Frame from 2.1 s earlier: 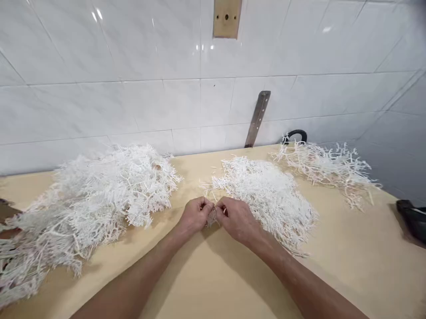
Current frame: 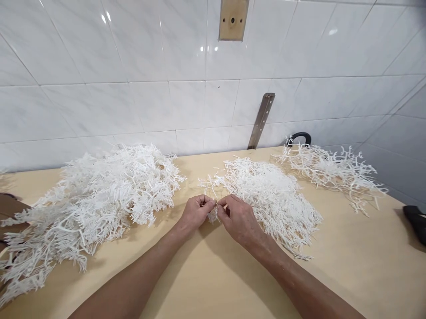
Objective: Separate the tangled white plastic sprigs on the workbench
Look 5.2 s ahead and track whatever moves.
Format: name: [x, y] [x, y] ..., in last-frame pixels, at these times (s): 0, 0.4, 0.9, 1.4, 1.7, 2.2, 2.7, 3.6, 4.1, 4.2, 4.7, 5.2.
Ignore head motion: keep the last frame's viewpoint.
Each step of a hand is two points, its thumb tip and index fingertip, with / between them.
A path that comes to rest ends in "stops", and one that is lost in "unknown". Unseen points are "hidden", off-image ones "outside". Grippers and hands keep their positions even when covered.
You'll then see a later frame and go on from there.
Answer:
left hand: [220, 201]/[214, 209] [216, 197]/[213, 205] [218, 196]/[213, 206] [216, 196]/[211, 205] [217, 196]/[212, 204] [217, 199]/[215, 200] [218, 200]/[209, 210] [224, 206]/[212, 213] [224, 206]/[214, 214] [225, 207]/[214, 214] [225, 208]/[213, 214] [221, 205]/[213, 211]
right hand: [221, 206]/[219, 210] [239, 191]/[240, 194] [236, 197]/[229, 195] [218, 209]/[218, 214] [219, 210]/[221, 218] [218, 207]/[222, 215] [220, 206]/[224, 214] [221, 208]/[222, 214] [221, 210]/[222, 213] [222, 210]/[221, 213] [222, 211]/[223, 217] [229, 208]/[231, 211]

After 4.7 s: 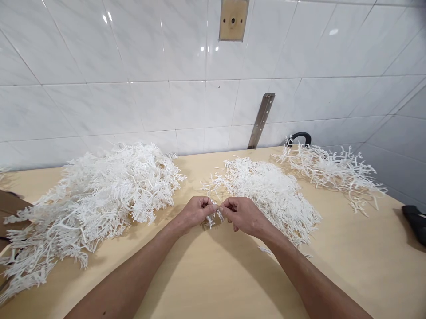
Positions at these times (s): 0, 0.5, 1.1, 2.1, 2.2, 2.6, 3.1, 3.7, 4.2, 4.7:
left hand: [224, 206]/[212, 212] [220, 203]/[212, 209] [221, 202]/[213, 209] [224, 208]/[216, 213] [224, 210]/[216, 214] [219, 200]/[210, 206] [219, 198]/[212, 204] [222, 199]/[214, 204] [217, 194]/[210, 205] [214, 191]/[214, 203]
right hand: [222, 210]/[222, 215] [228, 207]/[230, 210] [222, 205]/[221, 209] [224, 214]/[223, 217] [223, 216]/[223, 218] [262, 186]/[260, 188] [226, 198]/[223, 196] [223, 202]/[220, 207] [239, 194]/[237, 197] [252, 182]/[252, 180]

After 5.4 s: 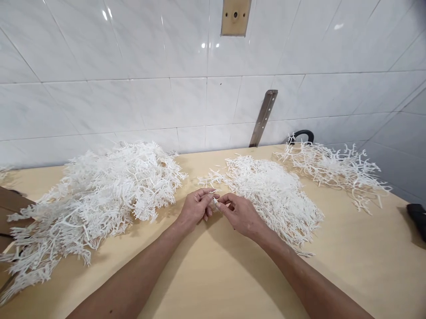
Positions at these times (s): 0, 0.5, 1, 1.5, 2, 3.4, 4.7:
left hand: [216, 195]/[216, 192] [219, 196]/[215, 193] [215, 196]/[213, 196] [213, 196]/[210, 202] [219, 196]/[213, 199] [220, 199]/[216, 194] [223, 200]/[216, 207]
right hand: [219, 204]/[219, 207] [221, 202]/[221, 208] [222, 198]/[223, 204] [220, 201]/[219, 205] [223, 195]/[221, 204] [224, 196]/[225, 201] [224, 199]/[224, 204]

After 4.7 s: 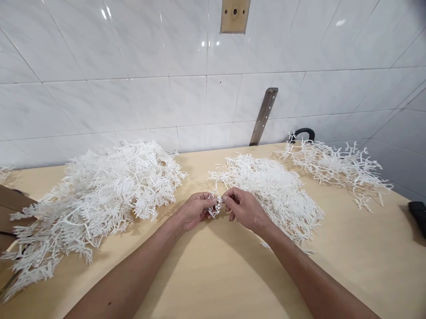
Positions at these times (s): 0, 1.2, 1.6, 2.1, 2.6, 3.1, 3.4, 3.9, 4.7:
right hand: [223, 197]/[224, 202] [228, 203]/[227, 207] [229, 195]/[230, 198] [221, 200]/[223, 206] [223, 203]/[224, 207] [225, 204]/[225, 210] [244, 189]/[243, 193] [258, 178]/[258, 178] [223, 201]/[221, 204]

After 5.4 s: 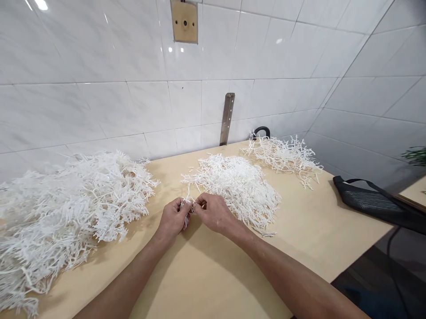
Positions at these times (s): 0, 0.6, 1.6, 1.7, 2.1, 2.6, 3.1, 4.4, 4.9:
left hand: [194, 200]/[189, 211] [189, 208]/[189, 211] [190, 200]/[186, 209] [190, 201]/[186, 209] [192, 201]/[188, 209] [188, 205]/[185, 210] [190, 201]/[185, 208] [195, 206]/[182, 215] [190, 203]/[180, 213]
right hand: [196, 205]/[196, 210] [201, 205]/[203, 211] [191, 208]/[193, 212] [191, 209]/[194, 213] [193, 209]/[197, 213] [192, 212]/[196, 217] [196, 209]/[195, 213] [196, 208]/[196, 212] [215, 193]/[215, 195]

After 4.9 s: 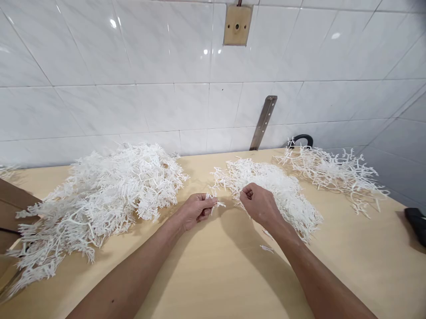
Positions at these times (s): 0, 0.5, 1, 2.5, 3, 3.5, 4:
small tangled white plastic sprig: [214, 200] [213, 200] [214, 201] [216, 202] [206, 193] [213, 197] [217, 201]
left hand: [222, 200]/[210, 207] [220, 199]/[213, 205] [222, 200]/[213, 205] [224, 202]/[214, 209] [213, 190]/[207, 200] [220, 194]/[214, 203] [223, 199]/[216, 207]
right hand: [245, 195]/[245, 198] [224, 201]/[222, 198] [222, 205]/[221, 209] [223, 208]/[227, 213] [222, 209]/[223, 209] [219, 202]/[221, 209] [221, 207]/[226, 212]

